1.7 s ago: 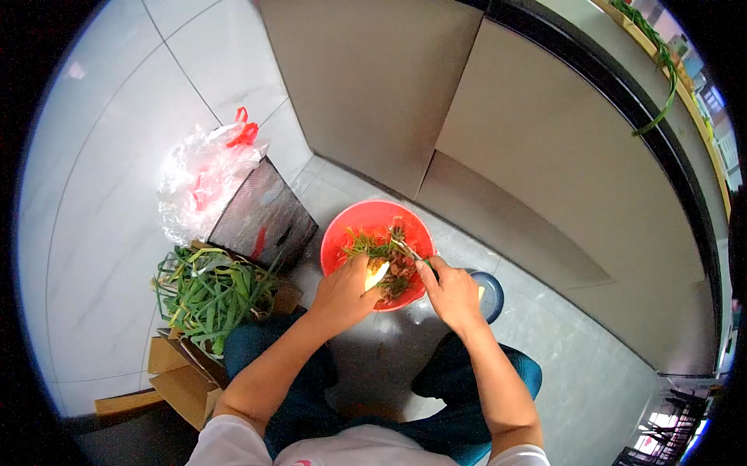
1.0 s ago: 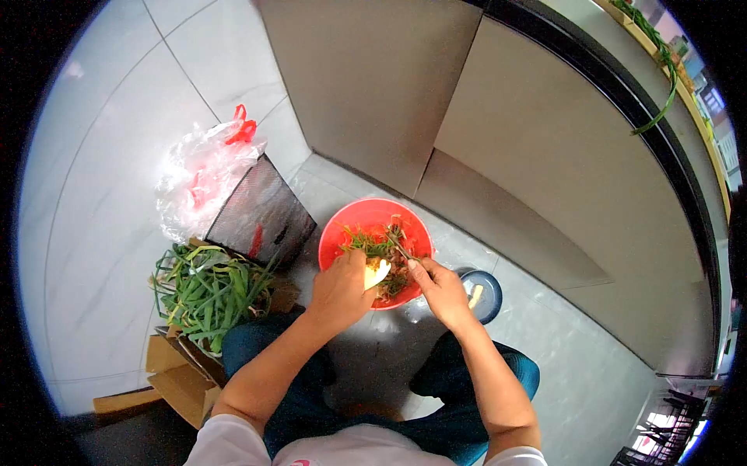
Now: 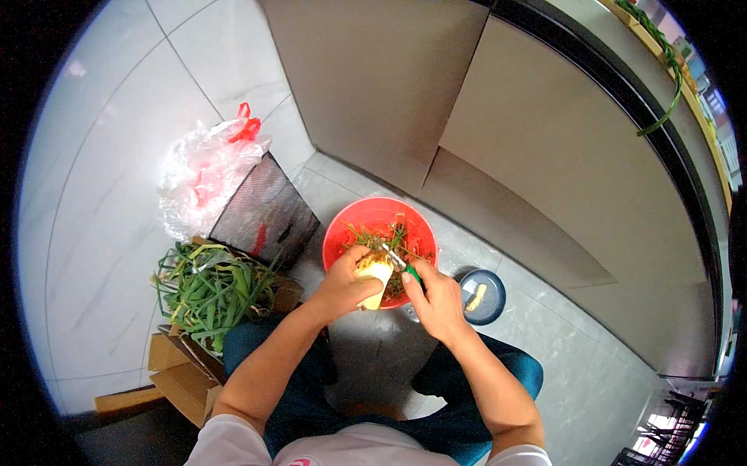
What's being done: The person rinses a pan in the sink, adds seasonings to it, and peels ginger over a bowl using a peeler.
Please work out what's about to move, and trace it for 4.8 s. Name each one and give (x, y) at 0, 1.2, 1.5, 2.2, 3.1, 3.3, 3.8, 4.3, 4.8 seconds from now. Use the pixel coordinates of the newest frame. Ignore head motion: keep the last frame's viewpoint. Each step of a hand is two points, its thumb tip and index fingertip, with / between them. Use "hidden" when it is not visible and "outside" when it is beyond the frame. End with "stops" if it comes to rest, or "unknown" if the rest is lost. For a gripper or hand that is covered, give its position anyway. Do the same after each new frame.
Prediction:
large piece of ginger: (373, 281) (375, 274) (379, 273) (378, 279) (371, 276) (368, 273) (375, 272) (365, 264) (367, 267)
green-handled peeler: (404, 266) (411, 258) (413, 251) (414, 247) (407, 261) (412, 253) (423, 241) (414, 238) (397, 239)
left hand: (382, 288)/(383, 261) (379, 281)/(383, 253) (384, 286)/(386, 251) (388, 299)/(401, 245) (372, 297)/(389, 240) (370, 293)/(387, 237) (385, 291)/(394, 238) (382, 281)/(380, 229) (382, 284)/(382, 233)
right hand: (405, 278)/(412, 271) (416, 263)/(415, 273) (400, 262)/(400, 271) (404, 267)/(403, 264) (404, 274)/(414, 270) (415, 256)/(413, 268) (406, 252)/(408, 246) (394, 252)/(400, 245) (379, 264)/(385, 259)

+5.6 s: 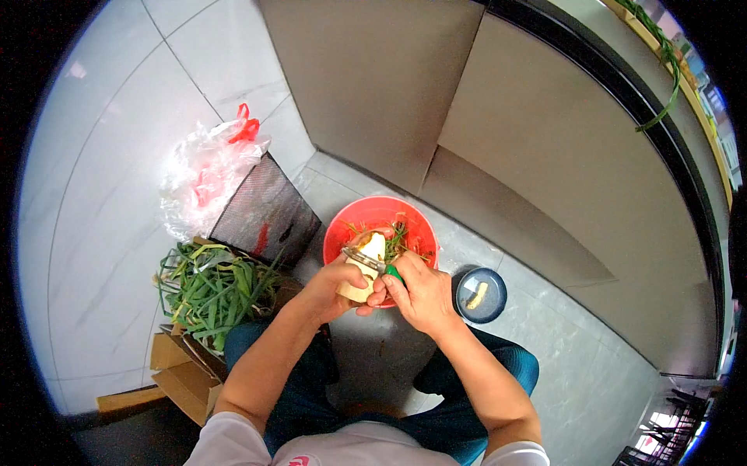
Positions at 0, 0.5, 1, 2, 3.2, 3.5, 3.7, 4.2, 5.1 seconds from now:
green-handled peeler: (385, 269) (381, 270) (404, 250) (385, 271) (410, 253) (409, 248) (399, 260) (403, 255) (411, 250)
left hand: (363, 282)/(387, 234) (371, 279)/(373, 235) (371, 280)/(374, 245) (371, 271)/(361, 246) (372, 272)/(364, 246) (376, 270)/(373, 246) (376, 271)/(376, 250) (380, 277)/(383, 268) (379, 269)/(382, 253)
right hand: (388, 277)/(395, 271) (383, 280)/(391, 278) (404, 257)/(404, 267) (386, 279)/(401, 280) (415, 257)/(419, 267) (414, 250)/(407, 269) (401, 267)/(406, 269) (407, 258)/(409, 266) (414, 257)/(407, 273)

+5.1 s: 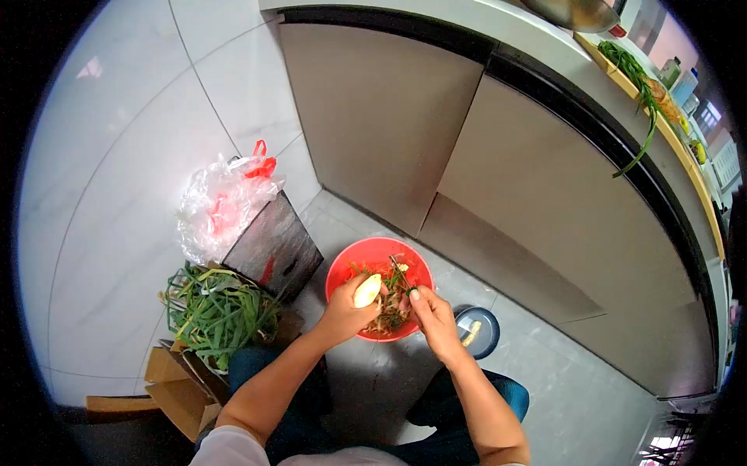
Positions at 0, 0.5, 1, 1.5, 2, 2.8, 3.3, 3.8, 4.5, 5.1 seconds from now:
large piece of ginger: (366, 292) (368, 306) (374, 303) (373, 301) (370, 308) (372, 306) (373, 307) (376, 313) (377, 306) (371, 304)
green-handled peeler: (410, 288) (409, 290) (405, 296) (410, 300) (405, 302) (391, 314) (417, 294) (410, 302) (403, 305) (398, 307)
left hand: (380, 304)/(383, 289) (383, 319)/(388, 307) (386, 318)/(389, 310) (380, 312)/(380, 298) (387, 317)/(387, 308) (385, 320)/(389, 306) (389, 315)/(395, 301) (396, 321)/(399, 311) (387, 313)/(394, 285) (377, 309)/(388, 283)
right hand: (412, 294)/(405, 308) (412, 295)/(415, 305) (408, 305)/(414, 307) (409, 307)/(411, 308) (402, 310)/(410, 312) (390, 323)/(403, 320) (423, 292)/(413, 314) (409, 304)/(416, 311) (402, 311)/(417, 312) (398, 315)/(410, 313)

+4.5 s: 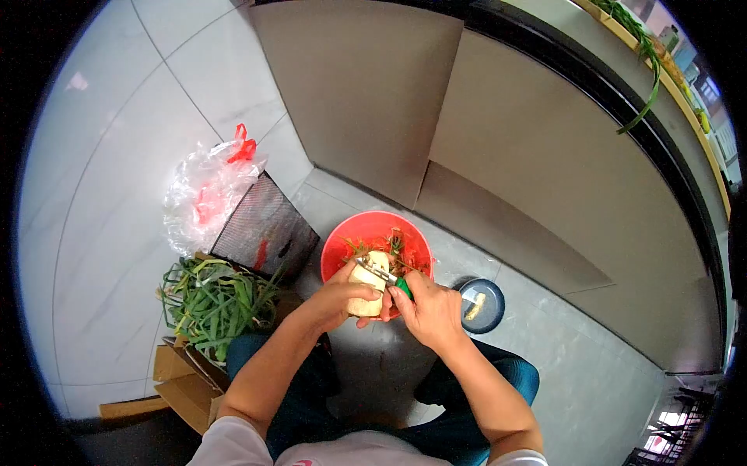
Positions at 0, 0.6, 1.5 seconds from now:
left hand: (377, 291)/(386, 261) (367, 287)/(379, 259) (361, 282)/(365, 257)

